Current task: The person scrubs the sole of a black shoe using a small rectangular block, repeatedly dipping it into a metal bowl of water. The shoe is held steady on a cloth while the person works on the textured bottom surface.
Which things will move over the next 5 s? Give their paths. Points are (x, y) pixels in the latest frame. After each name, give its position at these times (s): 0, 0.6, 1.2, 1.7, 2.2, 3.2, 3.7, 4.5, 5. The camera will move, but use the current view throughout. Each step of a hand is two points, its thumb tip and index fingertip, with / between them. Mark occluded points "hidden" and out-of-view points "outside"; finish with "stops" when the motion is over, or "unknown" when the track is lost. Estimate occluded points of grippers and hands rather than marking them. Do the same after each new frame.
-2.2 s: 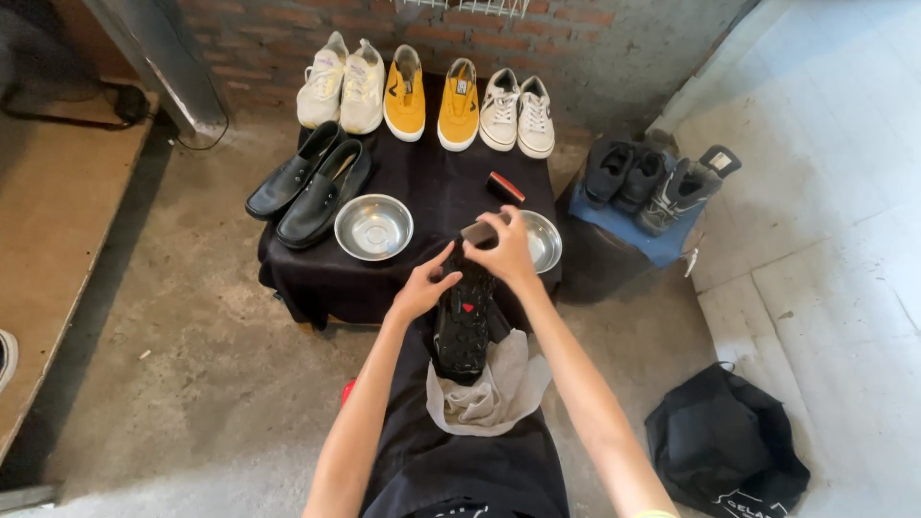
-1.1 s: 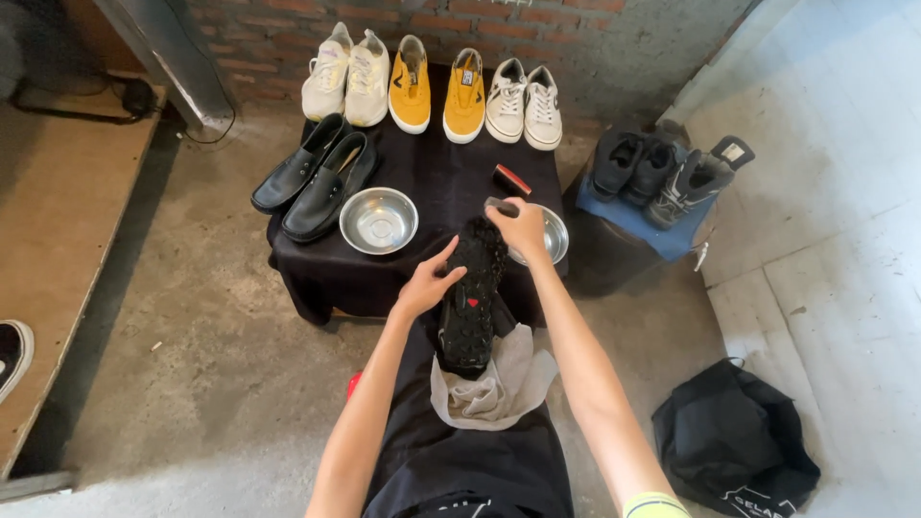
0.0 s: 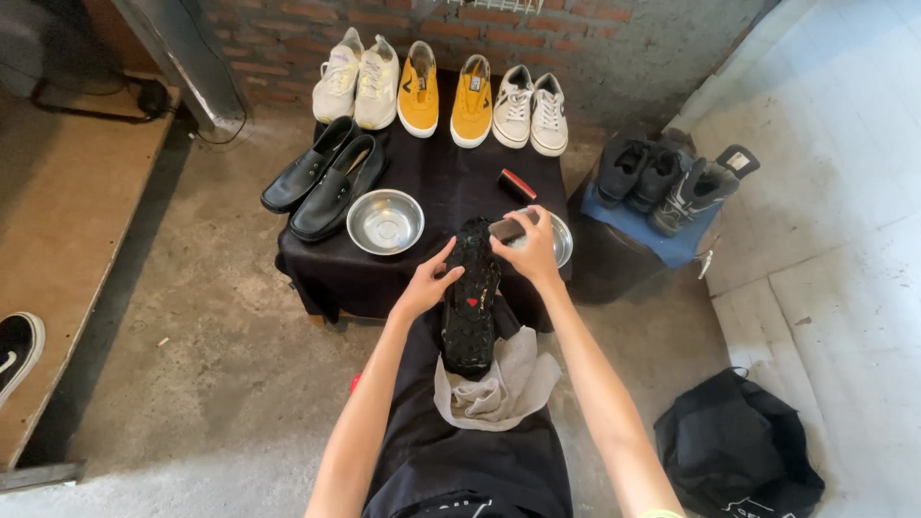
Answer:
small brown rectangular scrubbing block: (509, 227) (506, 249) (502, 271) (495, 271) (499, 218) (498, 223) (495, 218) (471, 249) (476, 242)
right hand: (490, 241)/(507, 217) (488, 265)/(501, 237) (483, 291)/(494, 261) (477, 283)/(490, 258) (481, 229)/(500, 211) (481, 237)/(497, 215) (477, 230)/(492, 208) (456, 263)/(465, 238) (460, 256)/(471, 231)

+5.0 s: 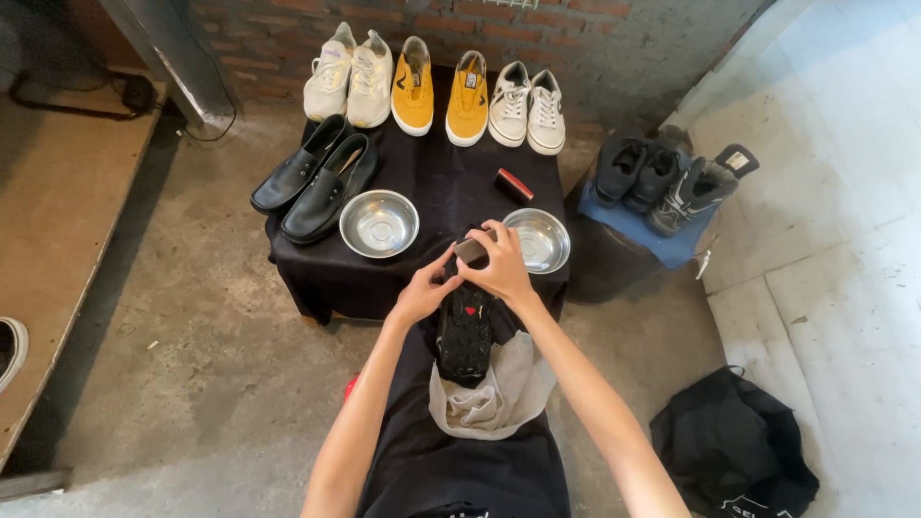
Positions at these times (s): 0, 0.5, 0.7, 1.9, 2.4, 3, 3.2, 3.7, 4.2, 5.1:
small brown rectangular scrubbing block: (473, 249) (472, 254) (497, 211) (474, 229) (493, 217) (489, 230) (492, 249) (489, 239) (495, 223) (494, 230)
right hand: (458, 264)/(468, 238) (456, 267)/(466, 242) (478, 218)/(495, 205) (458, 240)/(471, 222) (477, 222)/(491, 210) (471, 235)/(487, 220) (473, 259)/(487, 235) (473, 247)/(487, 228) (477, 232)/(490, 215) (478, 244)/(491, 211)

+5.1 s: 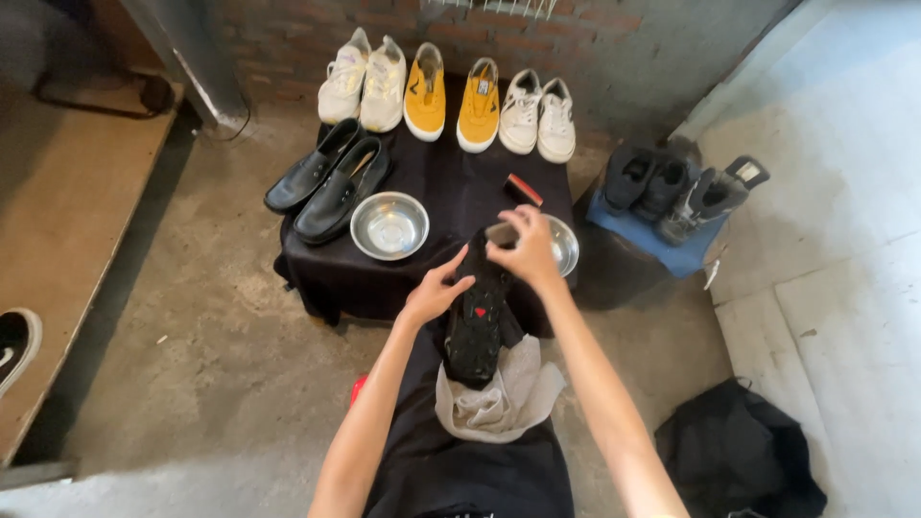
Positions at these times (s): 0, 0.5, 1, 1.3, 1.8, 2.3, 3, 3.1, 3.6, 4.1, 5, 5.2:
small brown rectangular scrubbing block: (504, 233) (499, 237) (520, 211) (505, 249) (509, 273) (500, 254) (480, 262) (493, 243) (475, 266) (507, 253) (488, 258) (521, 227)
left hand: (468, 278)/(461, 248) (471, 277)/(465, 248) (475, 278)/(469, 248) (470, 278)/(463, 247) (479, 293)/(468, 248) stops
right hand: (488, 247)/(501, 215) (484, 254)/(495, 219) (503, 222)/(522, 196) (486, 262)/(503, 231) (485, 282)/(514, 252) (479, 273)/(501, 234) (466, 287)/(478, 236) (475, 264)/(498, 216) (461, 291)/(473, 240) (488, 271)/(517, 229) (475, 275)/(493, 234) (502, 240)/(531, 207)

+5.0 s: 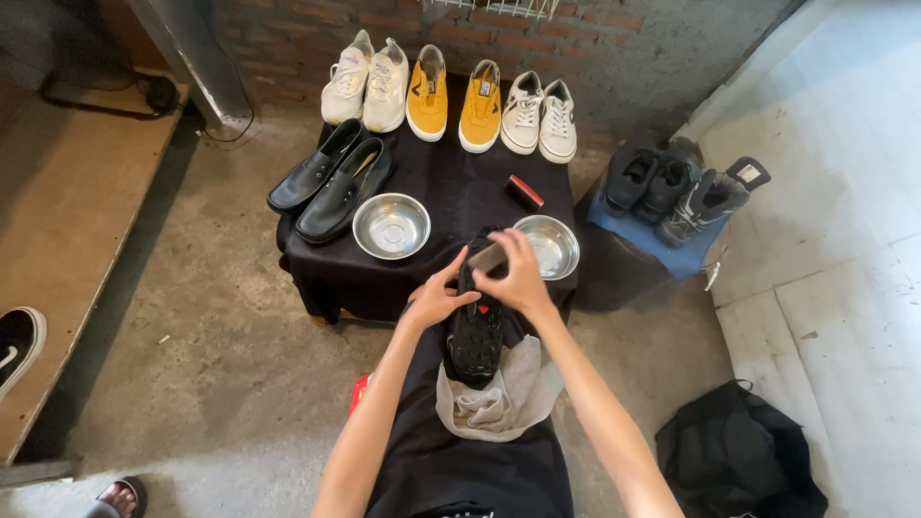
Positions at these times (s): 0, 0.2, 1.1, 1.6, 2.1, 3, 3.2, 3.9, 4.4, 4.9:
small brown rectangular scrubbing block: (489, 258) (522, 227) (489, 241) (513, 223) (510, 218) (509, 270) (525, 218) (548, 231) (514, 284) (494, 262)
left hand: (480, 295)/(463, 245) (480, 296)/(463, 247) (481, 281)/(466, 230) (484, 284)/(472, 234) (493, 281)/(482, 235) (478, 278)/(469, 233) (485, 280)/(476, 234) (480, 281)/(466, 236) (472, 283)/(459, 241) (471, 280)/(460, 236)
right hand: (476, 274)/(494, 234) (503, 240)/(532, 207) (473, 260)/(490, 222) (498, 234)/(514, 207) (495, 227)/(509, 207) (490, 288)/(503, 254) (508, 228)/(529, 207) (529, 241)/(558, 213) (497, 309)/(521, 261) (476, 289)/(501, 229)

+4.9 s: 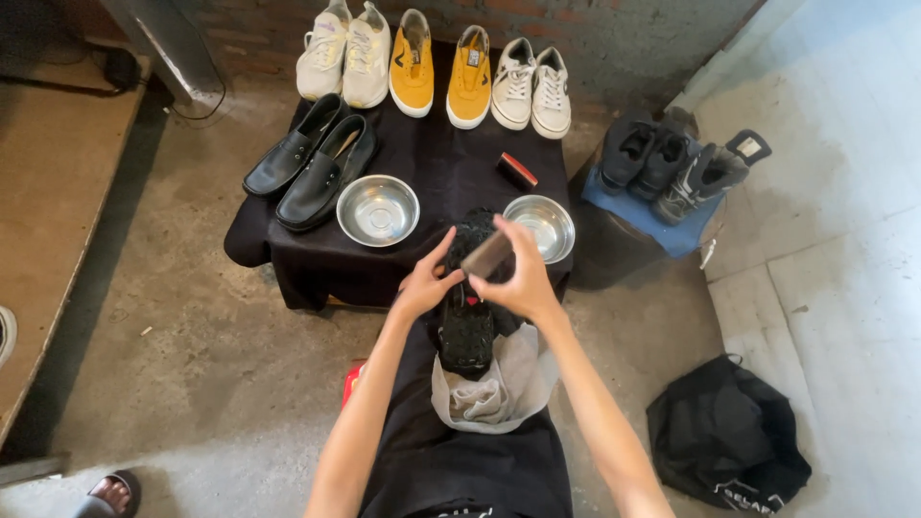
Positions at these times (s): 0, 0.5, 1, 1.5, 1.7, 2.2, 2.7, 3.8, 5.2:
small brown rectangular scrubbing block: (486, 255) (368, 214) (380, 209) (383, 206) (386, 200) (504, 270) (497, 256) (508, 261) (486, 293)
left hand: (463, 273)/(450, 225) (471, 277)/(472, 254) (472, 274)/(472, 269) (472, 274)/(473, 268) (465, 279)/(469, 270) (466, 263)/(459, 231) (469, 270)/(461, 235) (476, 272)/(468, 236) (467, 268)/(459, 229)
right hand: (469, 284)/(494, 220) (364, 239)/(372, 192) (371, 231)/(383, 190) (369, 226)/(388, 184) (369, 224)/(389, 175) (486, 294)/(508, 247) (491, 275)/(498, 229) (493, 283)/(504, 236) (479, 319)/(471, 265)

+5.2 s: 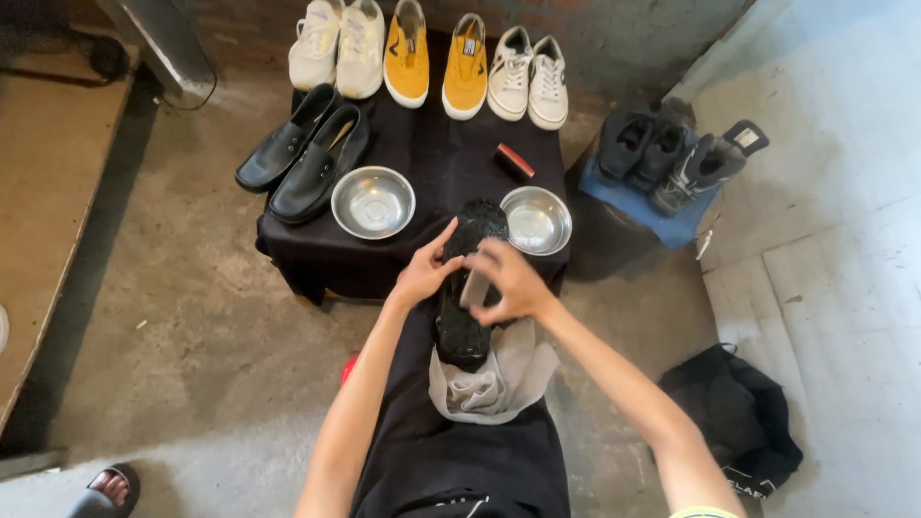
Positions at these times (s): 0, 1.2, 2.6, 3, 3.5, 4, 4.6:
small brown rectangular scrubbing block: (476, 285) (494, 252) (500, 212) (510, 201) (514, 229) (487, 288) (484, 288)
right hand: (469, 311)/(462, 257) (479, 278)/(489, 228) (483, 222)/(504, 192) (492, 212)/(515, 186) (497, 239)/(517, 212) (468, 312)/(480, 268) (469, 314)/(476, 269)

